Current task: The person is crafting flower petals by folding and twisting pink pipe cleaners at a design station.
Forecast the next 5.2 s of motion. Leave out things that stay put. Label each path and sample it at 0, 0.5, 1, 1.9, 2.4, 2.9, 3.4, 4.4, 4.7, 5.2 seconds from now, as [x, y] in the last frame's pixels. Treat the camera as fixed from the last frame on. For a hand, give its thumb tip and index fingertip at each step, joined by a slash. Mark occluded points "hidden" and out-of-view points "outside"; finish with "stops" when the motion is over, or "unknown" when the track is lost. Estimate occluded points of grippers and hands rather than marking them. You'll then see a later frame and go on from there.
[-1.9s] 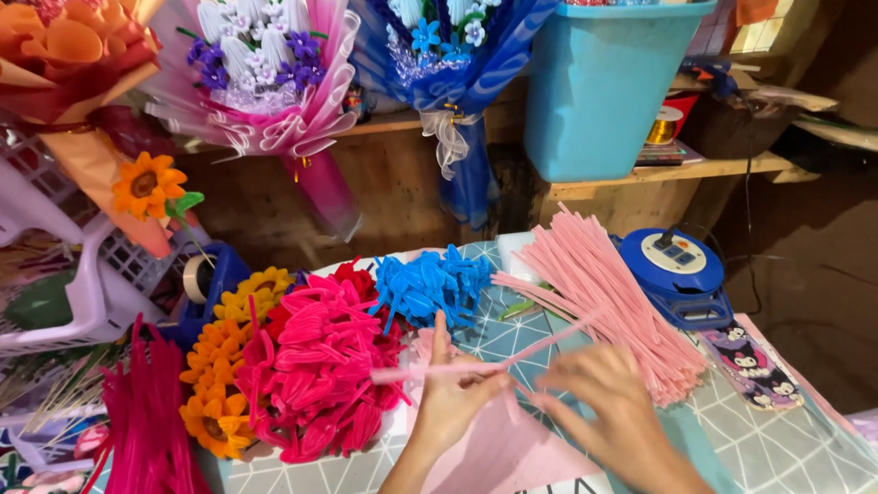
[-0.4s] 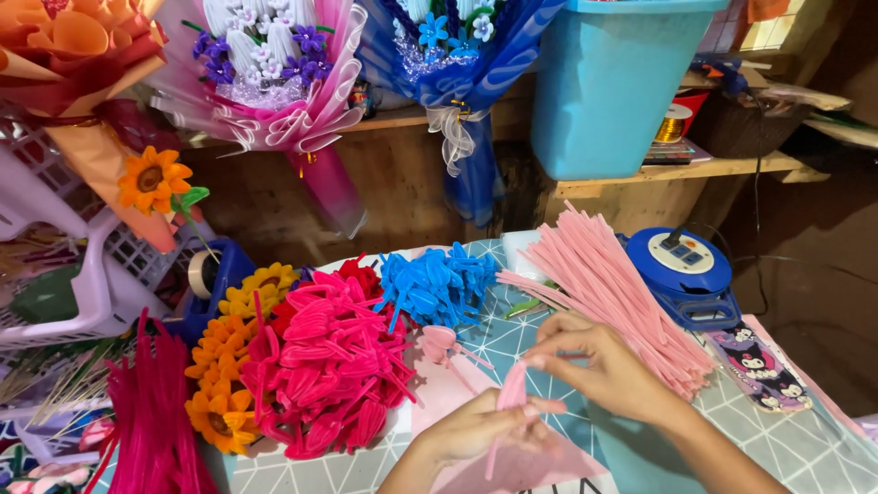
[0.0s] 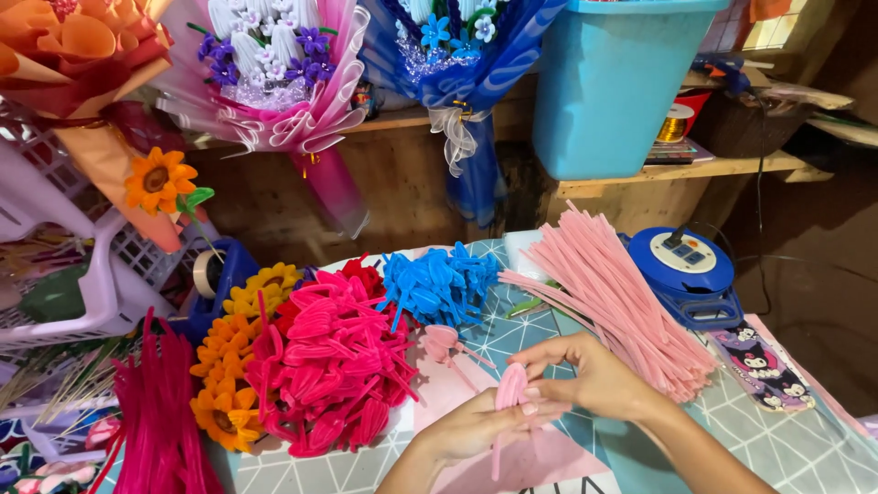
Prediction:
pink pipe cleaner petal: [512, 387] [532, 430] [466, 359] [468, 380] [469, 384] [497, 376] [503, 408] [508, 396] [535, 424] [522, 423]
left hand: [537, 408]/[558, 381] [556, 466]/[581, 486] [499, 355]/[528, 339] [489, 358]/[502, 318] [495, 363]/[514, 324] [428, 335]/[463, 313] [512, 410]/[496, 420] [508, 391]/[493, 400] [517, 421]/[521, 423] [506, 426]/[501, 439]
right hand: [524, 387]/[506, 362] [543, 422]/[523, 420] [529, 360]/[521, 351] [503, 405]/[497, 363] [506, 393]/[507, 384] [527, 387]/[530, 381] [517, 408]/[518, 402] [527, 406]/[530, 411] [522, 386]/[523, 393] [513, 404]/[516, 411]

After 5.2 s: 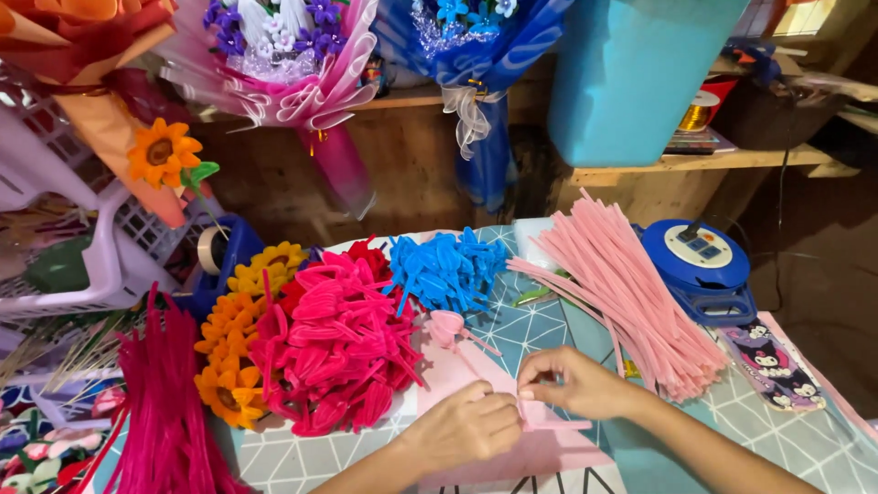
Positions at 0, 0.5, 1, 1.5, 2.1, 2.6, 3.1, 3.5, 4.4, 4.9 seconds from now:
pink pipe cleaner petal: [527, 412] [520, 410] [511, 392] [503, 396] [499, 349] [516, 347] [530, 355] [520, 359] [530, 365] [527, 350]
left hand: [511, 415]/[505, 427] [508, 408]/[509, 413] [493, 395]/[502, 404] [493, 395]/[486, 405] [523, 360]/[523, 364] [534, 361]/[531, 371] [546, 371]/[543, 376] [541, 372]/[541, 390] [550, 369]/[554, 365] [538, 357]/[542, 366]
right hand: [518, 393]/[521, 400] [525, 395]/[525, 402] [524, 390]/[520, 387] [511, 405]/[505, 390] [516, 386]/[517, 394] [523, 389]/[518, 393] [533, 403]/[526, 392] [532, 404]/[523, 394] [543, 398]/[532, 394] [538, 387]/[527, 385]

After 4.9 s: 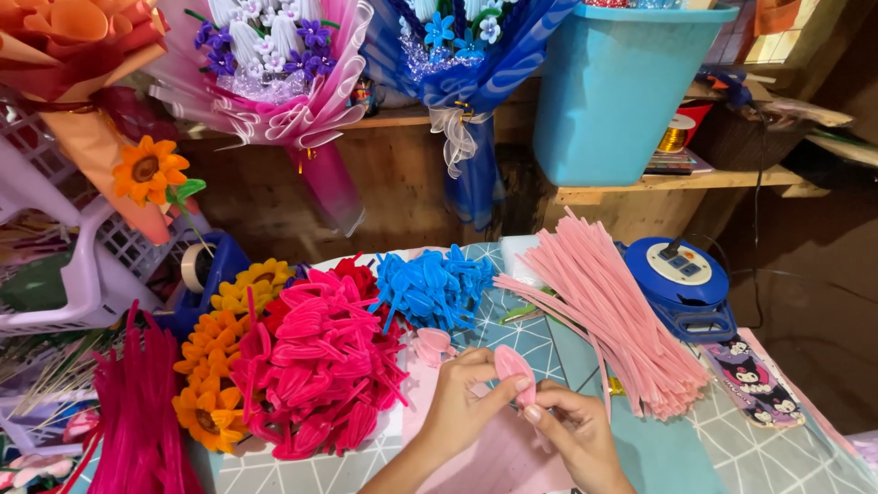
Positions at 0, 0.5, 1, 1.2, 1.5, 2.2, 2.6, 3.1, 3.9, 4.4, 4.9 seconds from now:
pink pipe cleaner petal: [514, 370] [509, 386] [523, 375] [522, 376] [523, 371] [522, 377] [529, 378] [520, 396] [511, 380] [432, 345] [432, 345]
left hand: [525, 378]/[529, 387] [530, 387]/[533, 401] [524, 383]/[524, 393] [524, 388]/[524, 397] [520, 379]/[522, 374] [501, 351]/[525, 347] [501, 356]/[515, 344] [506, 373]/[519, 366] [489, 357]/[505, 345] [388, 341]/[397, 322] [517, 295]/[524, 287]
right hand: [525, 409]/[515, 407] [527, 422]/[514, 417] [528, 414]/[520, 420] [528, 415]/[520, 417] [531, 408]/[525, 419] [526, 412]/[524, 419] [541, 399]/[548, 405] [531, 405]/[533, 403] [517, 410]/[522, 412] [459, 335]/[457, 335] [577, 300]/[580, 294]

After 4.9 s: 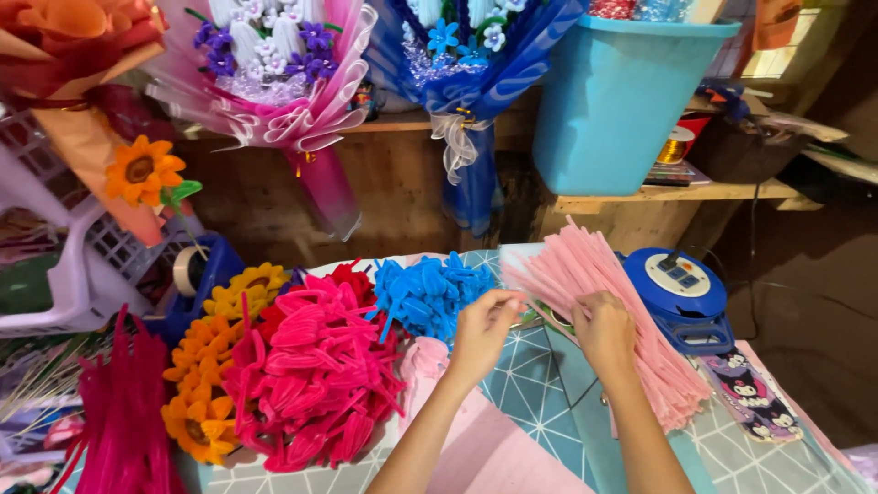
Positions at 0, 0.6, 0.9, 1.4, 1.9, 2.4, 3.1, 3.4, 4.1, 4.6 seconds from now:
pink pipe cleaner: [556, 313] [466, 295] [469, 291] [517, 343] [510, 336] [472, 306] [453, 311] [485, 336] [484, 337] [497, 321]
left hand: [516, 303]/[523, 296] [434, 275]/[444, 266] [401, 271]/[408, 261] [499, 309]/[504, 301] [510, 313]/[510, 305] [463, 300]/[469, 289] [441, 289]/[446, 282] [484, 310]/[489, 306] [474, 297]/[483, 286] [488, 301]/[497, 288]
right hand: [575, 308]/[577, 302] [517, 334]/[507, 326] [550, 316]/[548, 308] [522, 304]/[526, 295] [508, 317]/[509, 307] [488, 340]/[499, 322] [488, 351]/[486, 326] [500, 344]/[486, 336] [485, 366]/[480, 351] [495, 342]/[499, 354]

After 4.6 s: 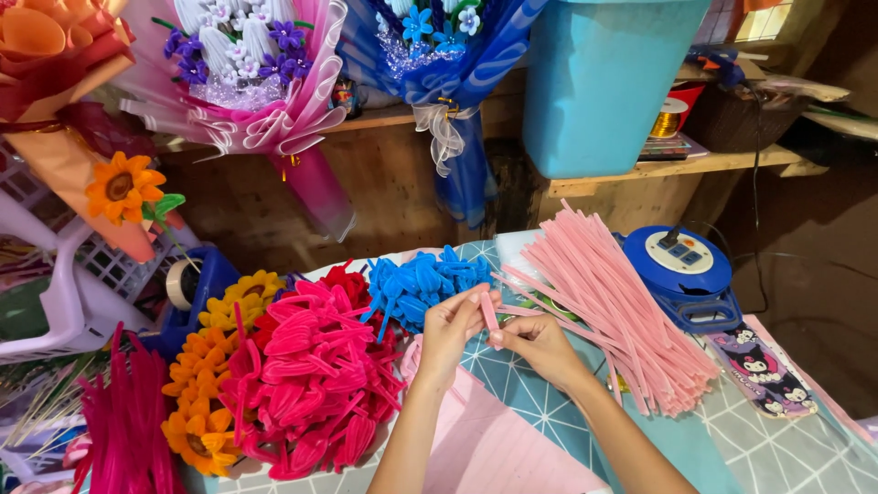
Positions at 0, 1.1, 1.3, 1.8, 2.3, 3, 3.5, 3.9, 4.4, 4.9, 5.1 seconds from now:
pink pipe cleaner: [490, 314] [482, 319] [485, 320] [483, 319] [498, 325] [461, 300] [480, 314] [456, 311] [399, 304] [442, 314] [460, 319]
pink pipe cleaner: hidden hidden hidden hidden hidden [540, 314] [517, 284] [482, 296] [443, 287] [494, 289] [516, 300]
left hand: [480, 295]/[488, 281] [474, 295]/[469, 275] [476, 296]/[471, 277] [470, 296]/[465, 278] [491, 330]/[503, 292] [474, 294]/[489, 305] [499, 304]/[505, 292] [483, 298]/[488, 290] [415, 278]/[417, 268] [464, 296]/[464, 283] [482, 301]/[483, 291]
right hand: [489, 336]/[494, 348] [490, 340]/[483, 325] [487, 346]/[481, 332] [487, 342]/[485, 342] [500, 340]/[499, 339] [560, 324]/[562, 321] [535, 306]/[536, 299] [508, 321]/[500, 313] [539, 315]/[534, 315] [590, 278]/[585, 270] [558, 290]/[552, 285]

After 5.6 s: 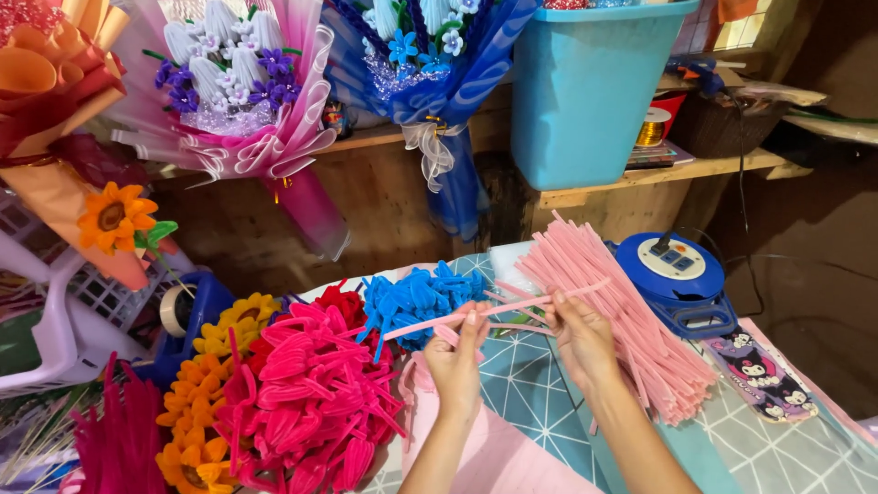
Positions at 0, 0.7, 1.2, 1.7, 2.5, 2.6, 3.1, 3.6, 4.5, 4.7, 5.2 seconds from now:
pink pipe cleaner: [449, 336] [444, 333] [436, 334] [473, 336] [489, 343] [494, 344] [487, 340] [420, 329] stops
pink pipe cleaner: [499, 309] [504, 306] [518, 298] [511, 346] [517, 353] [521, 358] [515, 350] [454, 313] stops
left hand: [473, 316]/[476, 305] [468, 316]/[467, 303] [450, 312]/[458, 298] [499, 321]/[502, 312] [524, 337]/[529, 331] [526, 342]/[534, 338] [512, 336]/[524, 339] [435, 305]/[439, 293] stops
right hand: [556, 297]/[550, 292] [627, 275]/[629, 271] [595, 284]/[591, 274] [512, 325]/[516, 312] [525, 324]/[511, 307] [526, 319]/[520, 315] [522, 319]/[516, 314] [483, 353]/[490, 330] stops

